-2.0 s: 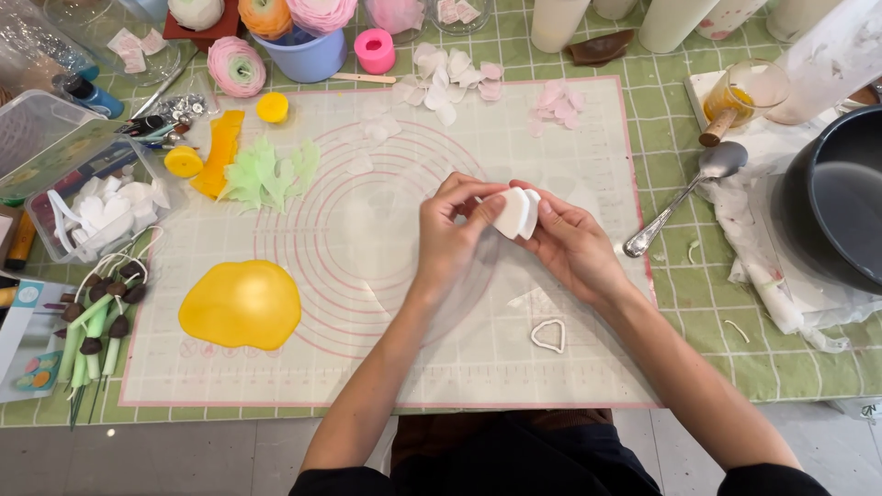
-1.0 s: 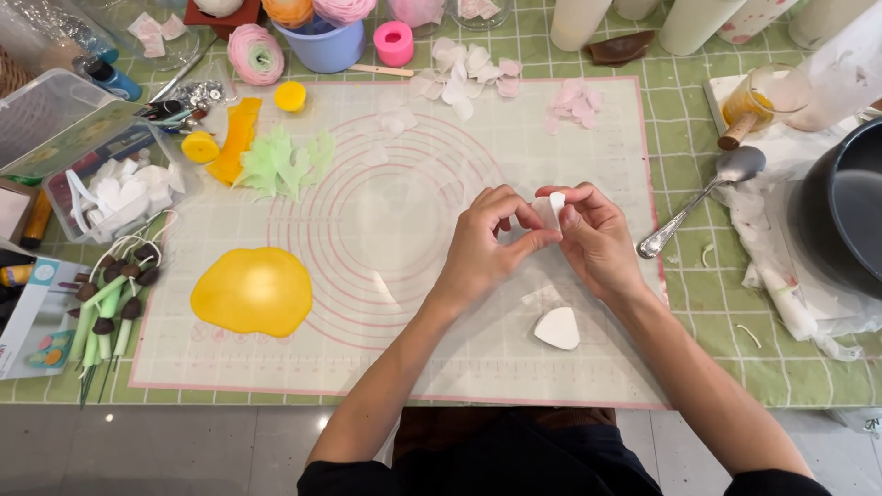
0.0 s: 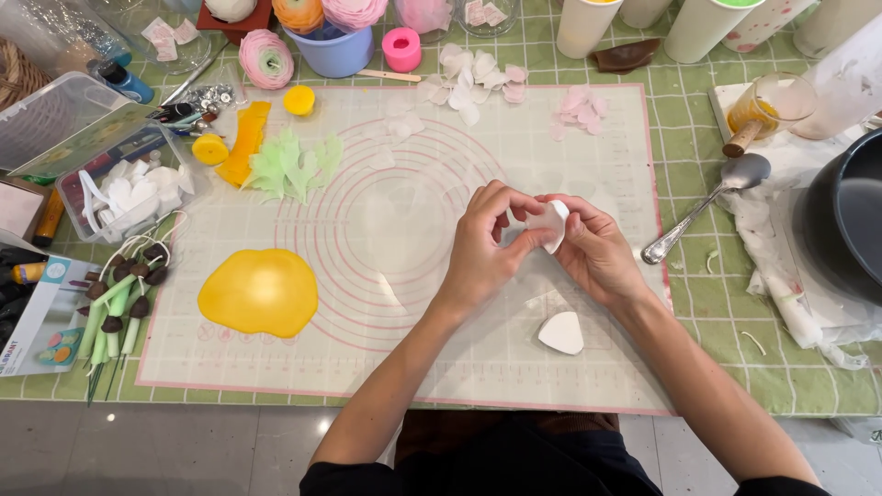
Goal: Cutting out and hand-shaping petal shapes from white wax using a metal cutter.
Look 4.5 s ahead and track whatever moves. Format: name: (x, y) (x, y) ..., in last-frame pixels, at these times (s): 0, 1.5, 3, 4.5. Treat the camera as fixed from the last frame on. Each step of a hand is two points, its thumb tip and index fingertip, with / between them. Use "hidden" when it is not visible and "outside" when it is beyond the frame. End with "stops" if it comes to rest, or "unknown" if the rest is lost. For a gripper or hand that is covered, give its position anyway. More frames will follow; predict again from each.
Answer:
petal-shaped outline cutter: hidden hidden (365, 219) (385, 218)
white petal mold half, flat-backed: (561, 332) (566, 341) (591, 310) (591, 310)
white petal mold half, concave: (554, 225) (649, 224) (600, 193) hidden
thin translucent white wax petal: (542, 223) (414, 152) stops
left hand: (554, 236)/(539, 218) (575, 368)/(571, 314) (375, 229)/(356, 187) (376, 218)/(376, 208)
right hand: (574, 212)/(547, 201) (667, 188)/(653, 209) (588, 167)/(579, 162) (398, 227)/(403, 204)

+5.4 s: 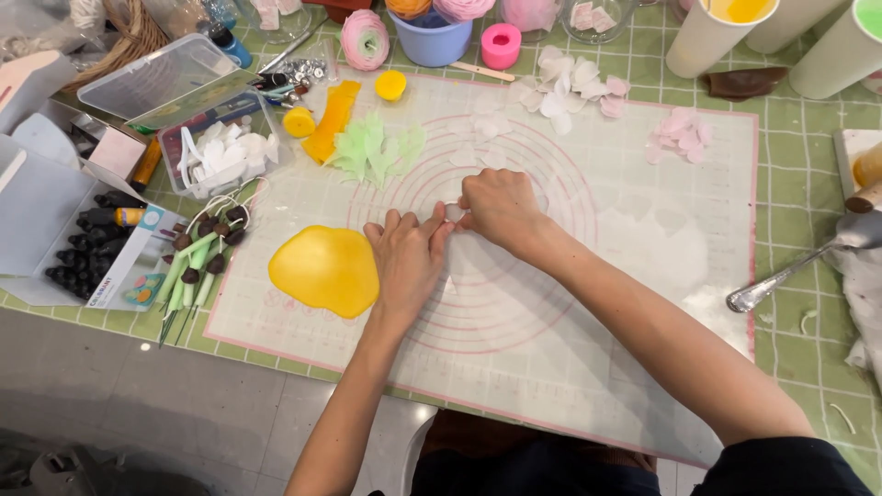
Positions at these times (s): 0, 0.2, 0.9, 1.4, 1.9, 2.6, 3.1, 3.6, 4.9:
petal-shaped outline cutter: (452, 214) (454, 218) (459, 224) (459, 226) (446, 230) (593, 222) (655, 225) (621, 217) (606, 350)
thin translucent white wax petal: hidden hidden hidden hidden hidden (589, 209) (649, 218) (621, 216) (651, 195)
left hand: (448, 228)/(440, 208) (448, 230)/(441, 207) (460, 234)/(457, 204) (457, 234)/(459, 210) (445, 231)/(447, 215) (589, 206)/(606, 183) (659, 214)/(671, 205) (624, 207)/(624, 203) (603, 277)/(608, 274)
right hand: (463, 229)/(470, 208) (464, 227)/(469, 206) (494, 237)/(471, 208) (474, 256)/(463, 202) (473, 252)/(467, 200) (613, 236)/(605, 203) (667, 229)/(669, 204) (639, 221)/(636, 204) (676, 211)/(660, 213)

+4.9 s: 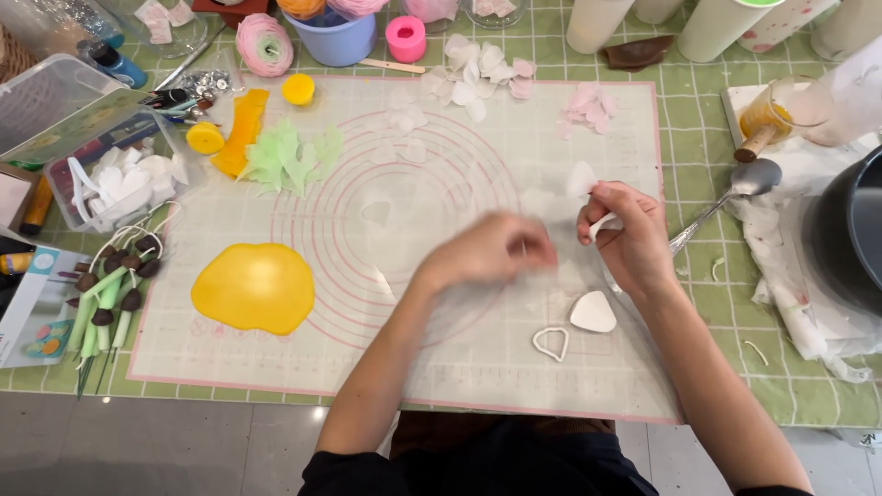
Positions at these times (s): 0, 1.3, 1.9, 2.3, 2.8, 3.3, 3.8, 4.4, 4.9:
white petal mold half, flat-backed: (593, 313) (593, 313) (593, 313) (600, 321) (562, 200) (561, 202) (568, 204) (567, 209) (559, 190)
white petal mold half, concave: (601, 225) (541, 218) (545, 215) (595, 184) (580, 191) (577, 196) (580, 196) (576, 199) (575, 186)
thin translucent white wax petal: (580, 179) (542, 225) (545, 219) (596, 186) hidden hidden hidden hidden hidden
left hand: (545, 267)/(551, 264) (540, 222)/(531, 218) (540, 209)/(525, 207) (590, 343)/(621, 316) (576, 218)/(570, 178) (573, 221)/(571, 172) (576, 213)/(572, 188) (571, 208)/(571, 196) (564, 184)/(547, 145)
right hand: (606, 192)/(591, 196) (561, 205)/(528, 201) (562, 206)/(535, 200) (627, 177)/(597, 170) (607, 188)/(573, 172) (586, 198)/(555, 187) (580, 208)/(564, 186) (574, 212)/(565, 196) (599, 186)/(571, 161)

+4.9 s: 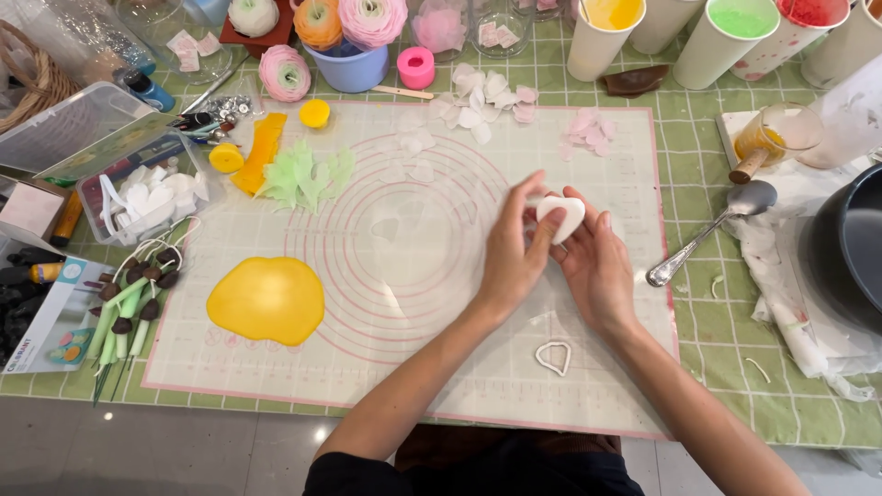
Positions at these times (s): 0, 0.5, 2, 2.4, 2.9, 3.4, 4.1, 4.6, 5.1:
petal-shaped outline cutter: (554, 358) (554, 358) (554, 358) (554, 358) (554, 358) (554, 358) (526, 279) (498, 221) (496, 219)
white petal mold half, flat-backed: (557, 218) (556, 220) (589, 351) stops
white petal mold half, concave: (572, 214) (575, 221) (575, 229) (571, 229) (591, 208) (614, 209) (677, 201) (588, 223) hidden
thin translucent white wax petal: hidden hidden (571, 229) (563, 230) (466, 168) (415, 170) stops
left hand: (561, 212)/(545, 175) (566, 234)/(562, 203) (563, 236)/(556, 212) (553, 230)/(545, 225) (450, 166)/(447, 166) (479, 244)/(478, 226) (529, 293)/(523, 265) (498, 238)/(504, 210) (491, 223)/(487, 205)
right hand: (594, 214)/(568, 190) (587, 218)/(570, 193) (604, 218)/(583, 219) (594, 223)/(579, 223) (620, 198)/(593, 177) (628, 192)/(619, 185) (654, 182)/(648, 177) (555, 231)/(558, 207) (509, 238)/(505, 205)

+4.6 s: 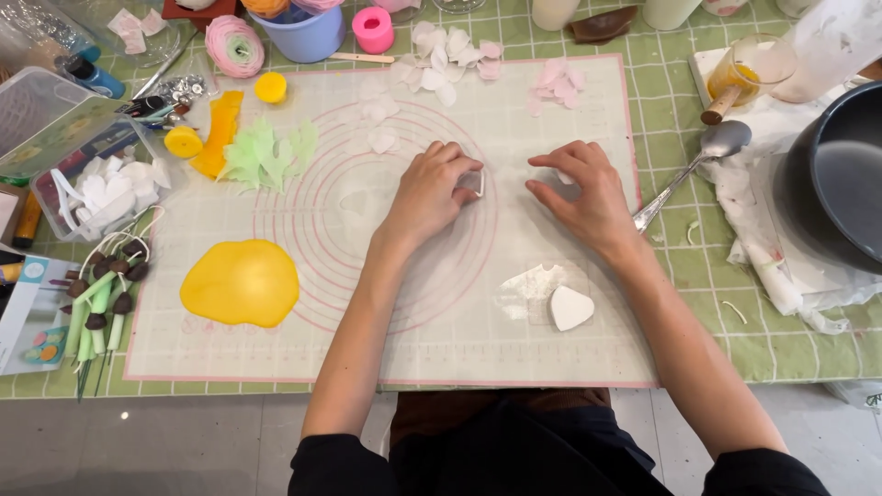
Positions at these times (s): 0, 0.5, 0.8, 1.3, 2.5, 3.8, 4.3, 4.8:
white petal mold half, concave: (565, 176) hidden hidden hidden hidden hidden hidden (537, 192)
left hand: (475, 201)/(479, 171) (466, 186)/(461, 167) (466, 188)/(460, 170) (468, 176)/(456, 182) (472, 187)/(470, 164) (487, 196)/(488, 170) (477, 185)/(483, 175) (474, 197)/(489, 177)
right hand: (532, 187)/(533, 162) (485, 199)/(479, 165) (478, 196)/(475, 168) (481, 198)/(478, 174) (487, 191)/(488, 170) (510, 199)/(502, 163) (511, 200)/(502, 153) (504, 214)/(499, 178)

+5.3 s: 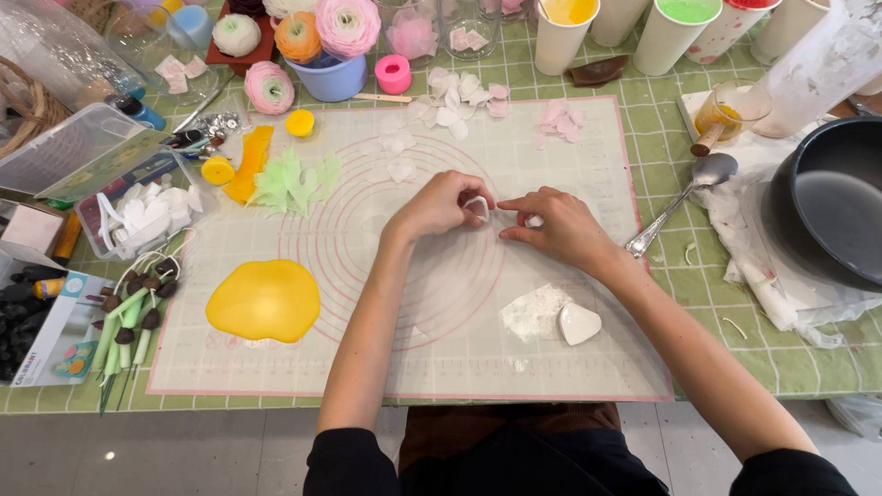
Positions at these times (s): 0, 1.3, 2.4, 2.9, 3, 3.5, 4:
petal-shaped outline cutter: (477, 209) (528, 220) (532, 316) (558, 350) stops
white petal mold half, concave: (533, 220) (585, 228) (613, 225) (590, 242) (589, 242) (564, 236) (573, 241)
thin translucent white wax petal: (477, 209) (530, 221) (572, 201) (552, 216) (551, 217) (564, 235) (573, 241)
left hand: (478, 224)/(489, 206) (528, 213)/(530, 203) (541, 304)/(547, 293) (542, 216)/(544, 213) (540, 214)/(542, 214) (568, 231)/(558, 234) (571, 231)/(566, 208)
right hand: (504, 237)/(500, 208) (541, 222)/(535, 200) (592, 203)/(582, 205) (570, 221)/(559, 220) (576, 219)/(558, 214) (586, 212)/(546, 207) (595, 219)/(557, 212)

